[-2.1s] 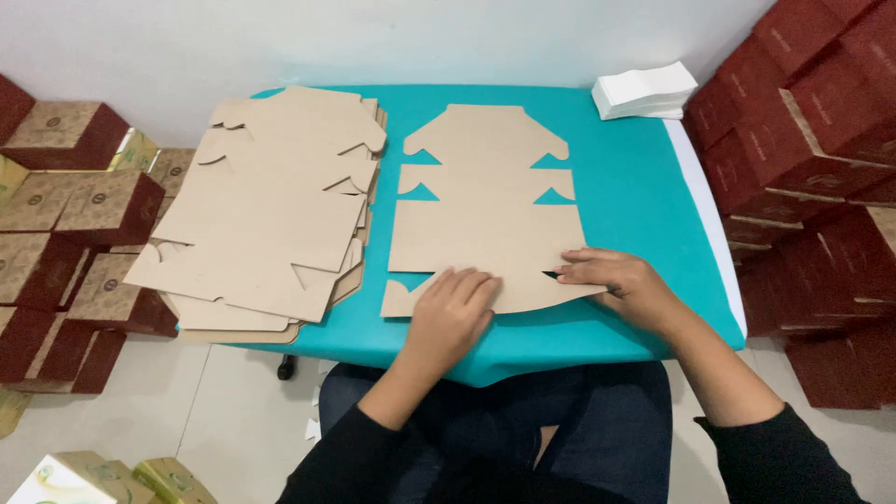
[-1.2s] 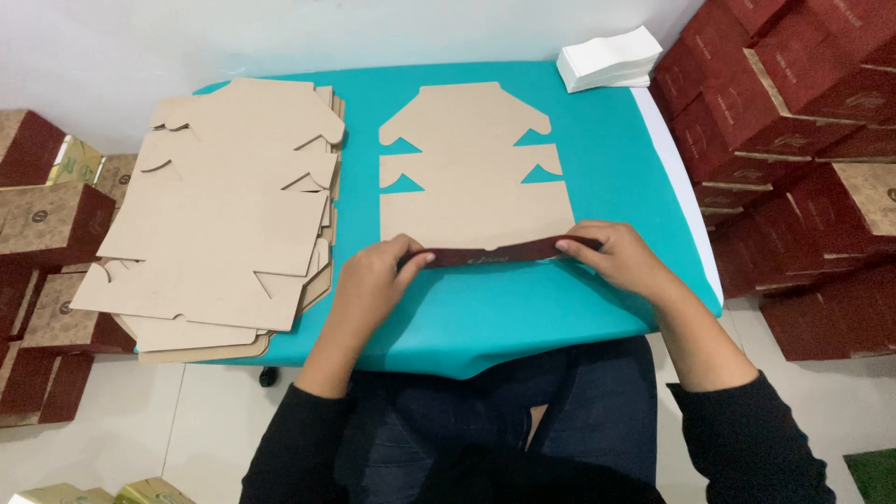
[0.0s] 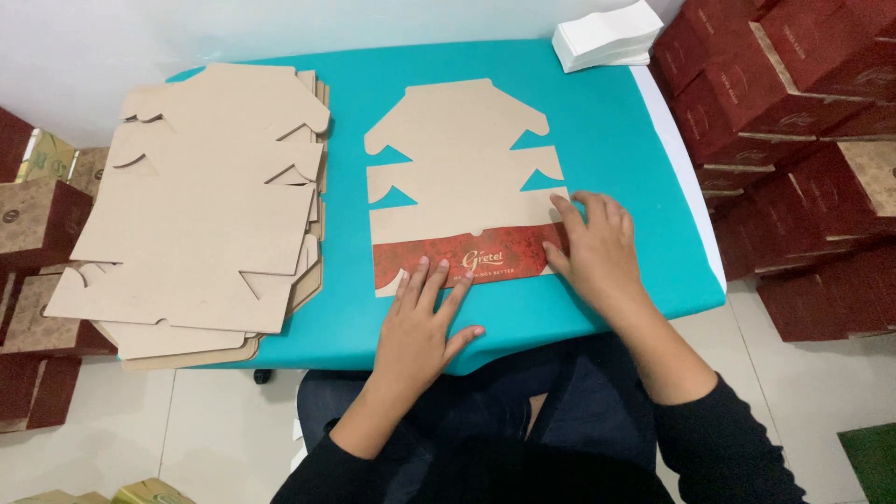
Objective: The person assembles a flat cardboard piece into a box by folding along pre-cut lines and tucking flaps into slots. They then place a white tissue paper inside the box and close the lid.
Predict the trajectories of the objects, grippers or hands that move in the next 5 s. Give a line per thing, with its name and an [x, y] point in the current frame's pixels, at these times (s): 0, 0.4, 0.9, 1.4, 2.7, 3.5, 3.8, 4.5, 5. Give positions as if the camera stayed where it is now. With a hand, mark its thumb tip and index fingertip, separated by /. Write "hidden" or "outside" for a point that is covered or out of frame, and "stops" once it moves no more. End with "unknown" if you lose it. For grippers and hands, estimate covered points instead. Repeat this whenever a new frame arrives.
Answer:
red and tan cardboard box blank: [463, 192] [466, 190] [468, 189] [472, 190] [487, 185] [463, 178] stops
left hand: [485, 327]/[468, 270] [486, 330]/[465, 271] [473, 330]/[449, 277] [454, 307]/[439, 263] [403, 223]/[390, 201] [436, 221]/[431, 192] [440, 229]/[429, 196] [439, 238]/[429, 198] [452, 239]/[426, 198]
right hand: [548, 247]/[549, 202] [476, 299]/[468, 268] [534, 292]/[529, 266] [535, 295]/[532, 266] [588, 181]/[597, 147] [526, 166]/[552, 128] [531, 166]/[564, 119] [492, 242]/[487, 237] [523, 245]/[512, 239]

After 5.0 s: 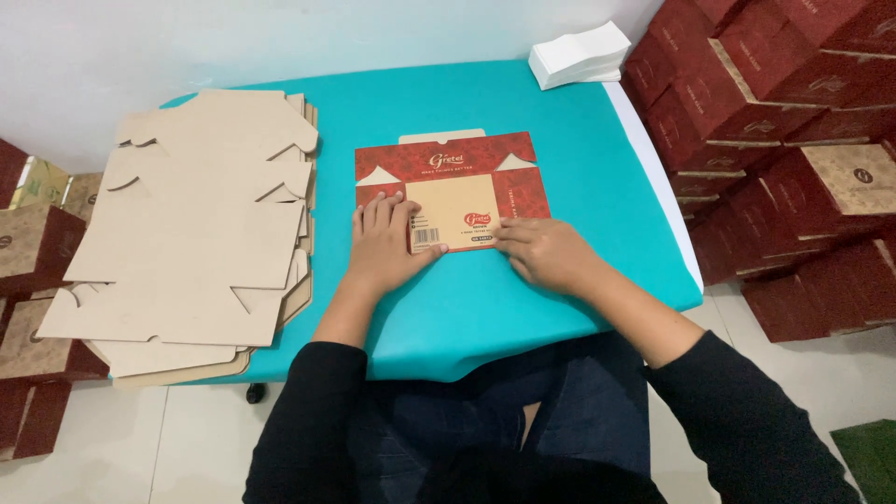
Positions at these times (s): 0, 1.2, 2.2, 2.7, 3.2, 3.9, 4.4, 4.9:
red and tan cardboard box blank: [448, 195] [458, 202] [467, 153] [456, 166] stops
left hand: [442, 249]/[416, 211] [382, 211]/[353, 191] [398, 213]/[398, 206] [406, 211]/[371, 174] [406, 218]/[363, 173] [458, 266]/[443, 233] stops
right hand: [510, 252]/[499, 247] [542, 212]/[560, 193] [540, 219]/[545, 179] [522, 194]/[546, 158] [483, 237]/[461, 220] [467, 248]/[458, 237] [479, 243]/[471, 235] [536, 237]/[525, 226]

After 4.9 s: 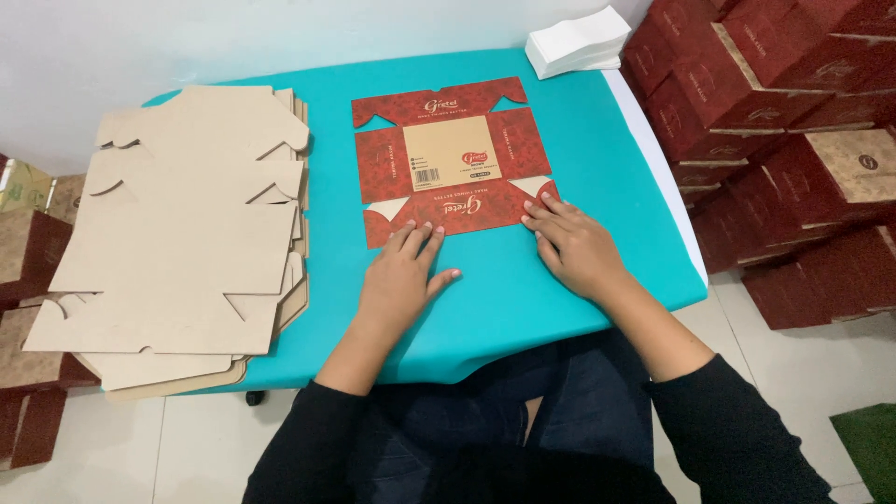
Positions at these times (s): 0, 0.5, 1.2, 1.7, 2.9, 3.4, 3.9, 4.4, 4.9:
red and tan cardboard box blank: [452, 160] [453, 160] [454, 159] [455, 155] [438, 155] [431, 80] [420, 121] [400, 99] [394, 152]
left hand: [458, 271]/[440, 231] [459, 269]/[441, 231] [460, 270]/[442, 232] [481, 231]/[457, 161] [485, 236]/[456, 149] [406, 168]/[408, 125] [401, 180]/[411, 149] [336, 202]/[271, 118] [334, 189]/[286, 160]
right hand: [536, 234]/[525, 223] [537, 235]/[525, 223] [537, 238]/[524, 224] [563, 214]/[566, 182] [544, 184]/[544, 136] [566, 162]/[565, 133] [466, 161]/[481, 105] [525, 85]/[532, 72] [546, 157]/[550, 153]

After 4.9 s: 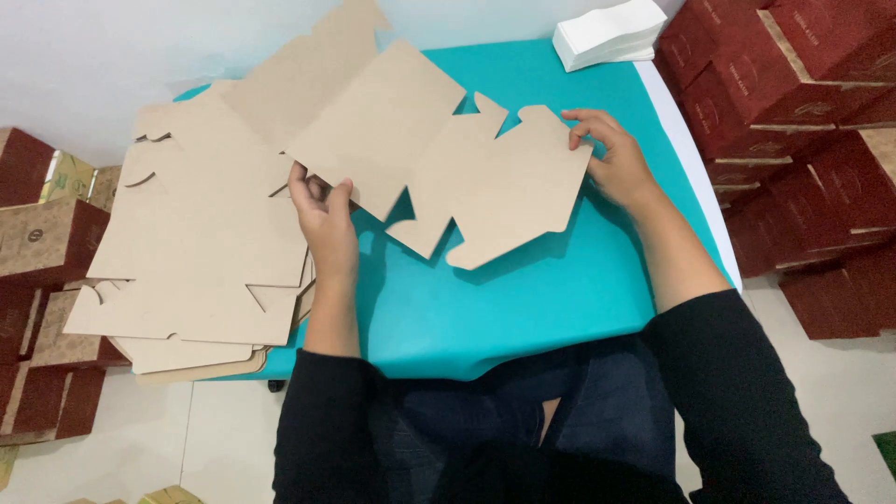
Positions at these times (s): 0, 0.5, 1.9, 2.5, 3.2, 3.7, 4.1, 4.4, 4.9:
red and tan cardboard box blank: [413, 147] [448, 175] [478, 198] [476, 192] stops
left hand: [353, 184]/[306, 155] [326, 199]/[318, 207] [341, 285]/[370, 243] [349, 263]/[356, 239] [364, 247]/[352, 242] [360, 248]/[347, 244] [382, 249]/[376, 234] stops
right hand: [570, 154]/[574, 150] [603, 153]/[587, 141] [540, 205]/[525, 187] [392, 249]/[394, 244] [390, 252]/[379, 249] [399, 246]/[400, 244] [488, 240]/[468, 219] [496, 257]/[472, 220] [473, 263]/[469, 243]

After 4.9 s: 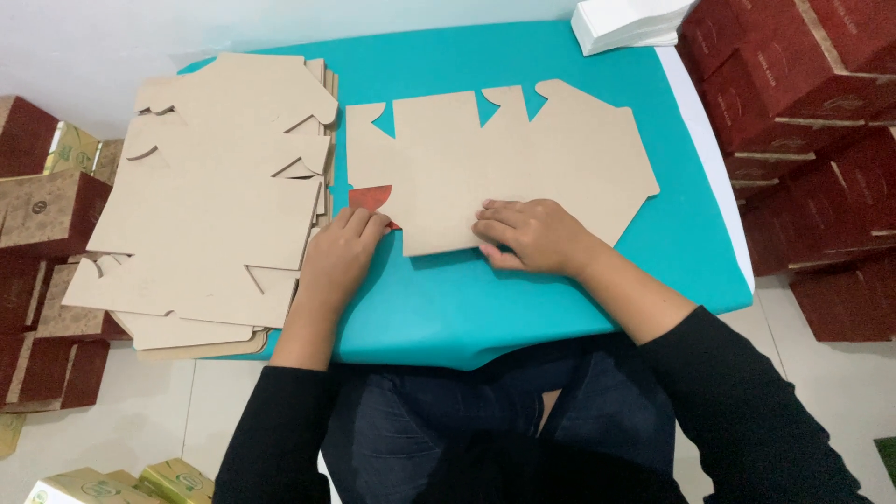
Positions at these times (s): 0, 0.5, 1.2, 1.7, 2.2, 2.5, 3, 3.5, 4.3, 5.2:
left hand: [384, 229]/[381, 222] [419, 268]/[386, 222] [446, 256]/[412, 219] [449, 261]/[424, 221] [448, 260]/[418, 221] [449, 258]/[415, 224] [446, 257]/[412, 224] [447, 258]/[411, 224] [455, 253]/[439, 226] [484, 218]/[473, 204]
right hand: [480, 250]/[476, 230] [481, 194]/[491, 198] [465, 215]/[476, 151] [466, 216]/[465, 162] [455, 234]/[439, 225] [470, 228]/[454, 225] [497, 220]/[478, 218] [483, 218]/[465, 225] [582, 225]/[573, 196] [562, 224]/[556, 214]

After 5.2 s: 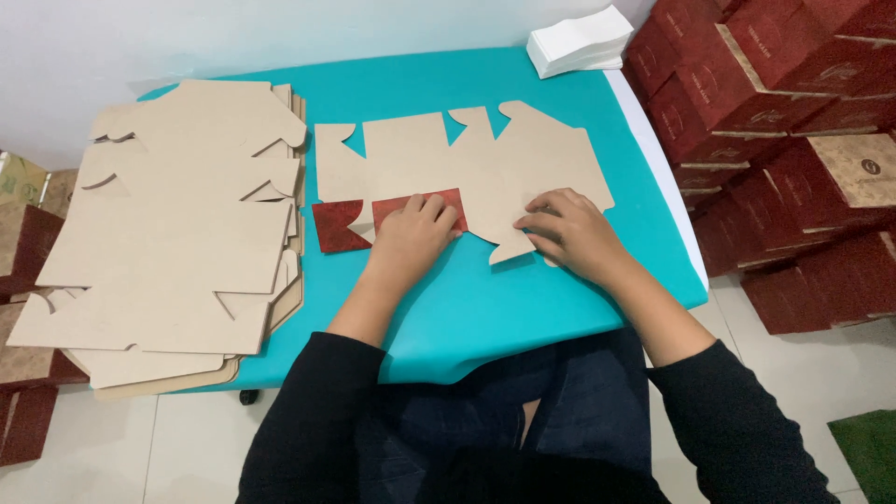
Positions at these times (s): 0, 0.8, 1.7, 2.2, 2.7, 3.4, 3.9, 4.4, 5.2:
left hand: [455, 234]/[443, 220] [467, 246]/[464, 235] [471, 244]/[463, 235] [465, 231]/[472, 222] [460, 227]/[473, 221] [527, 252]/[513, 219] [538, 244]/[522, 220] [540, 252]/[522, 220] [534, 277]/[524, 230]
right hand: [529, 236]/[523, 226] [508, 210]/[524, 216] [522, 227]/[520, 225] [575, 261]/[569, 205] [573, 240]/[570, 216] [567, 197]/[565, 175] [557, 210]/[549, 203] [564, 228]/[558, 216] [605, 209]/[609, 210]

